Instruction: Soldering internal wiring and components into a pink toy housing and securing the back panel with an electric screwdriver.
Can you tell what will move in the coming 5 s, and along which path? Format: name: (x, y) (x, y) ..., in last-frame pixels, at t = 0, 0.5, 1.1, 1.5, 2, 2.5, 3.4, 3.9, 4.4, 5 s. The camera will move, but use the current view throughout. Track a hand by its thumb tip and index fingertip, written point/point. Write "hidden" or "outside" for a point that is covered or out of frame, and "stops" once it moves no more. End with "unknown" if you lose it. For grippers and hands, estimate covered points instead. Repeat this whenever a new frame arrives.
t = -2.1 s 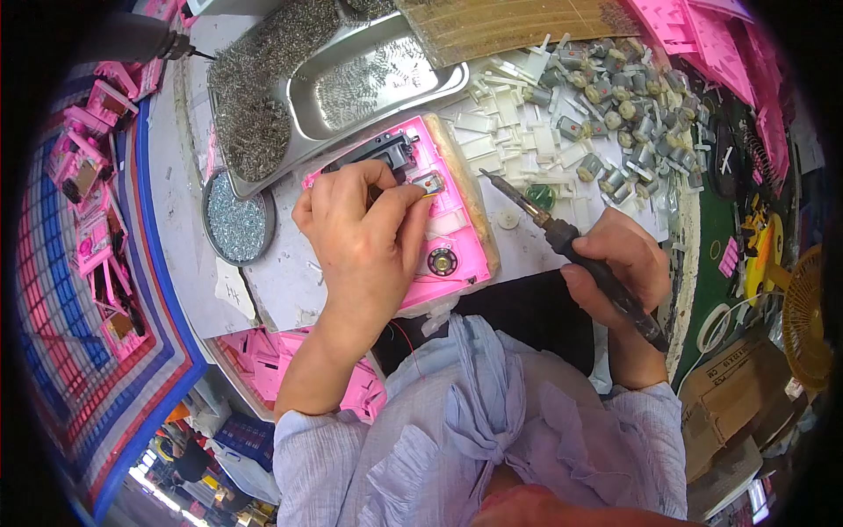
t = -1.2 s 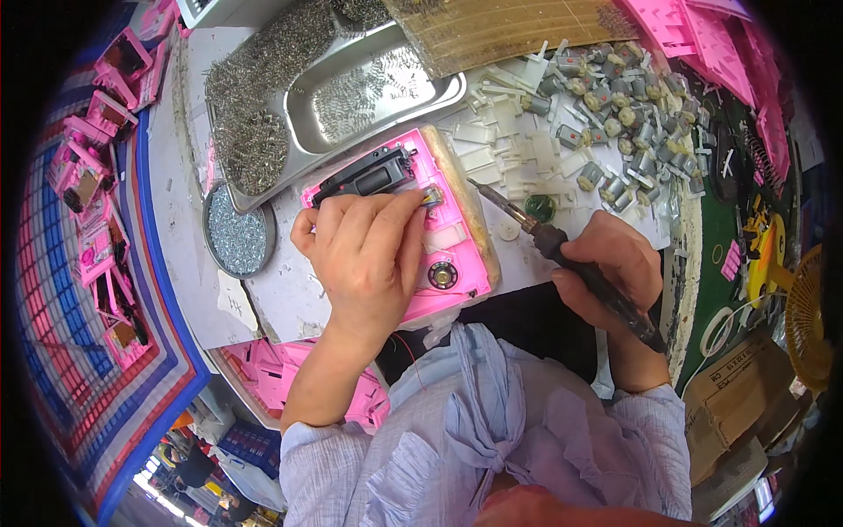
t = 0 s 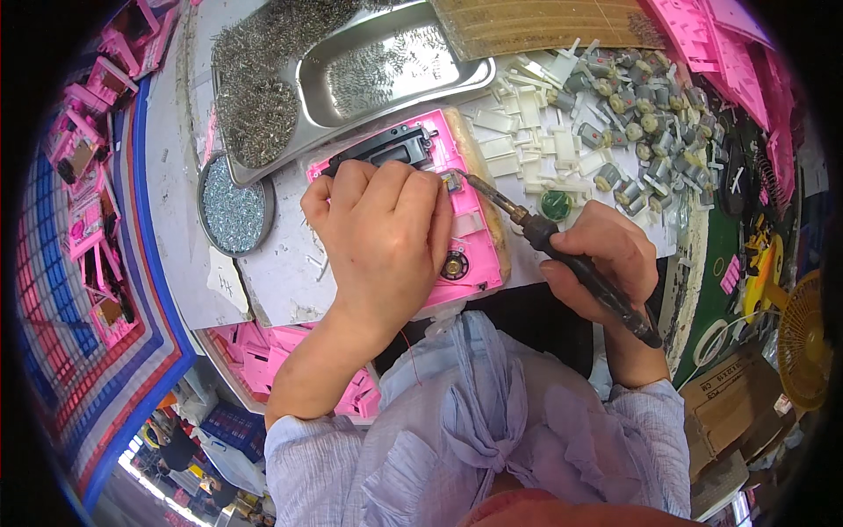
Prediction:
black soldering iron: (569, 257) (555, 258) (567, 260) (571, 259) (572, 259) (586, 242) (415, 144) (425, 149) (442, 196) (521, 261)
left hand: (433, 193)/(429, 190) (437, 191)/(431, 190) (437, 188)/(432, 187) (435, 188)/(429, 186) (436, 186)/(431, 184) (350, 232)/(323, 206) (380, 188)/(381, 176) (388, 190)/(381, 183) (386, 194)/(373, 190) (386, 189)/(372, 188)
right hand: (539, 261)/(558, 235) (523, 258)/(538, 239) (537, 262)/(557, 242) (541, 259)/(561, 241) (541, 259)/(559, 240) (559, 246)/(584, 225) (381, 175)/(352, 100) (394, 174)/(365, 109) (427, 217)/(395, 181) (493, 256)/(497, 233)

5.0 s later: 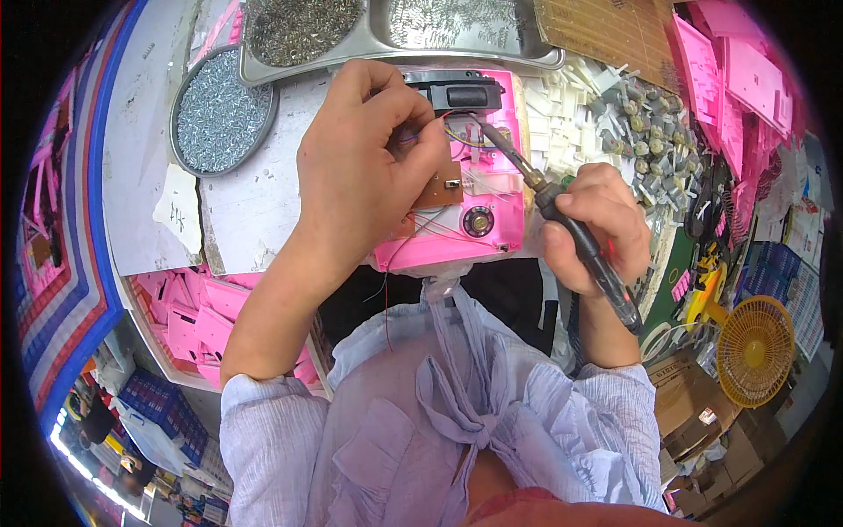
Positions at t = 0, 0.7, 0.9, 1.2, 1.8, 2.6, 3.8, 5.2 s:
black soldering iron: (569, 227) (552, 217) (557, 220) (560, 219) (557, 214) (559, 203) (587, 218) (593, 265)
left hand: (434, 128)/(418, 123) (430, 124)/(418, 123) (433, 128)/(418, 126) (432, 127)/(418, 128) (431, 125)/(417, 125) (432, 127)/(418, 121) (434, 125)/(420, 119) (454, 204)/(463, 191)
right hand: (535, 218)/(558, 196) (519, 208)/(536, 195) (524, 214)/(542, 196) (529, 215)/(545, 196) (525, 206)/(538, 184) (526, 195)/(537, 172) (556, 212)/(579, 190) (559, 260)/(563, 242)

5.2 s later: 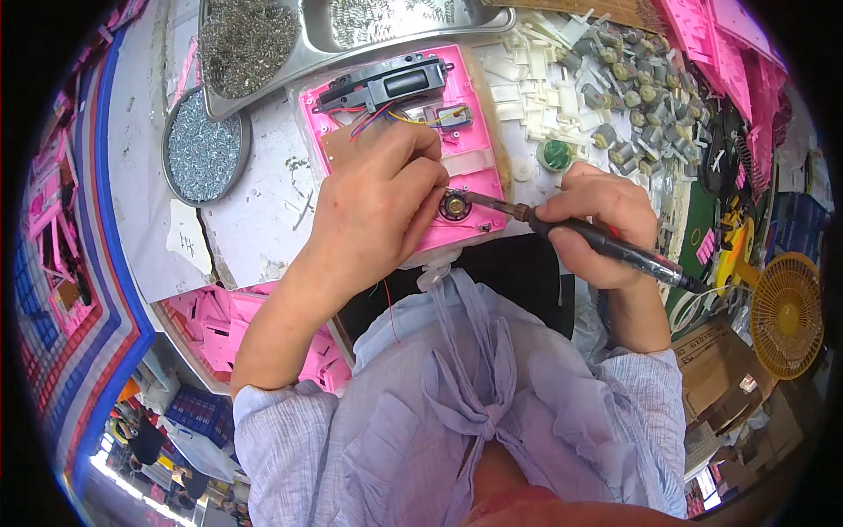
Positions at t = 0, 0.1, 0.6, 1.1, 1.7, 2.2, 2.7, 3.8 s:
black soldering iron: (586, 235) (582, 232) (599, 232) (598, 239) (591, 244) (585, 241) (590, 261) (753, 202)
right hand: (548, 234)/(547, 214) (545, 232)/(544, 214) (570, 226)/(570, 202) (574, 237)/(575, 212) (564, 243)/(565, 219) (554, 238)/(555, 217) (556, 246)/(561, 222) (767, 199)/(765, 201)

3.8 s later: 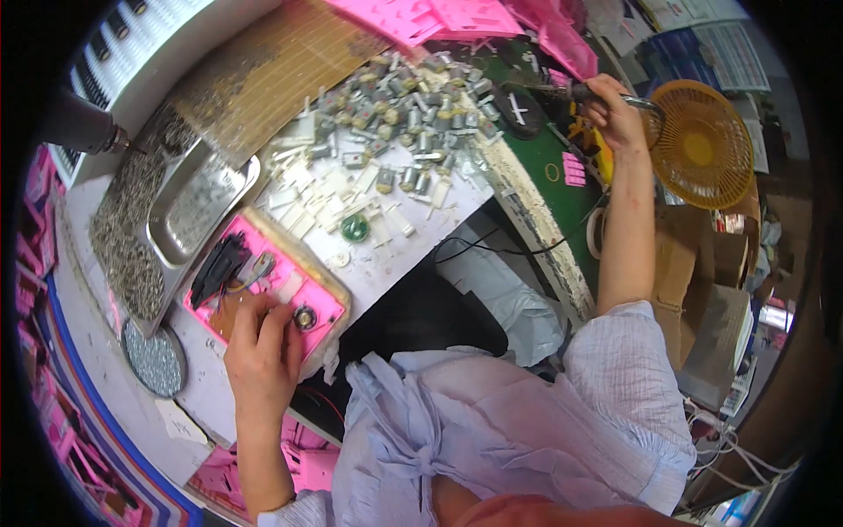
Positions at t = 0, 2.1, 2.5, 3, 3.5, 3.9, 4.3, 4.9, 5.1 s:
black soldering iron: (590, 94) hidden hidden hidden hidden (507, 113) stops
pink plastic back panel: hidden hidden outside (346, 139) (197, 328) (299, 212) (383, 165) (271, 285) (267, 298)
left hand: (289, 323)/(286, 309) (256, 288)/(250, 267) (251, 279)/(249, 265) (253, 247)/(243, 224) (202, 357)/(177, 307) (281, 326)/(241, 293) (321, 286)/(270, 256) (257, 338)/(202, 300) (259, 341)/(204, 311)
right hand: (590, 80)/(590, 84) (356, 90)/(364, 77) outside (485, 78)/(440, 8) (112, 239)/(84, 200) (370, 229)/(354, 147) (450, 190)/(440, 125) (337, 272)/(320, 209) (318, 284)/(292, 210)

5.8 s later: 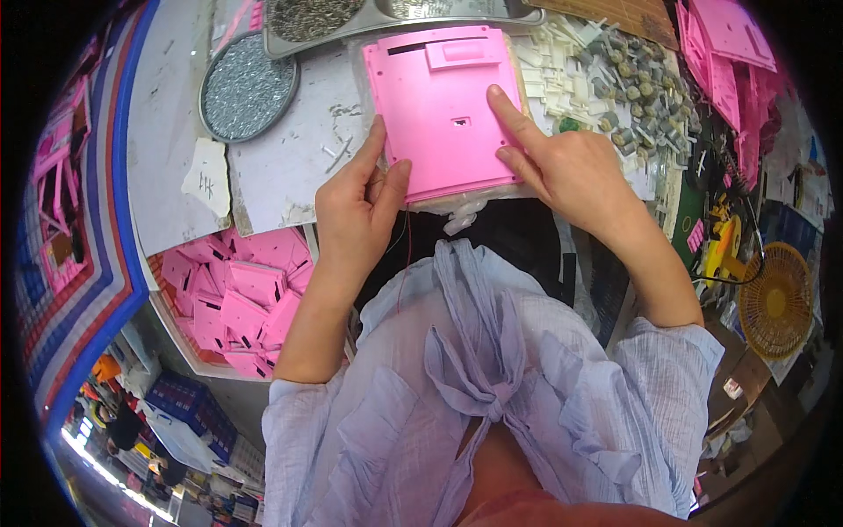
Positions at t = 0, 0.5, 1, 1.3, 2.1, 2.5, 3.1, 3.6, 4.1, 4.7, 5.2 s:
left hand: (402, 170)/(383, 126) (256, 105)/(249, 107) (248, 96)/(242, 99) (263, 105)/(255, 107) (384, 82)/(374, 76) (382, 72)/(378, 68) (429, 20)/(407, 26) (483, 24)/(463, 23) (489, 30)/(466, 22) (478, 25)/(458, 20) (240, 112)/(231, 111)
right hand: (505, 153)/(493, 94) (501, 111)/(499, 86) (259, 70)/(267, 59) (248, 63)/(256, 55) (531, 46)/(538, 39) (534, 84)/(539, 77) (518, 105)/(522, 95) (501, 108)/(507, 94) (519, 109)/(522, 93) (514, 150)/(509, 132) (571, 53)/(573, 22)

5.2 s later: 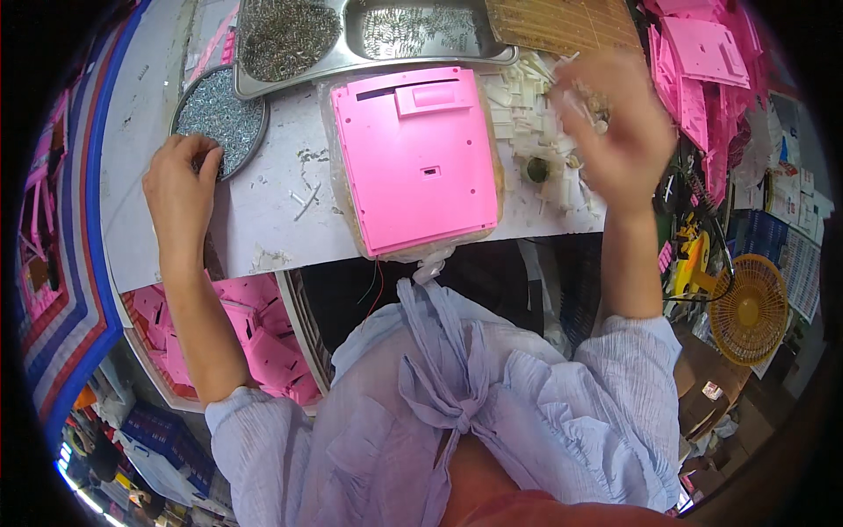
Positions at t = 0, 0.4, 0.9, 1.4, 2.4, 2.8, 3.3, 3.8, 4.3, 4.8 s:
gray electric screwdriver: hidden hidden (736, 239) (705, 215) (677, 252) (683, 206) (667, 37) (636, 3) (495, 58) (361, 19)
left hand: (211, 146)/(203, 144) (206, 117)/(196, 127) (425, 197)/(419, 187) (437, 201)/(428, 193) (434, 207)/(411, 205) (438, 209)/(417, 201) (436, 217)/(410, 216) (436, 214)/(421, 202) (389, 189)/(377, 173) (361, 178)/(339, 157)

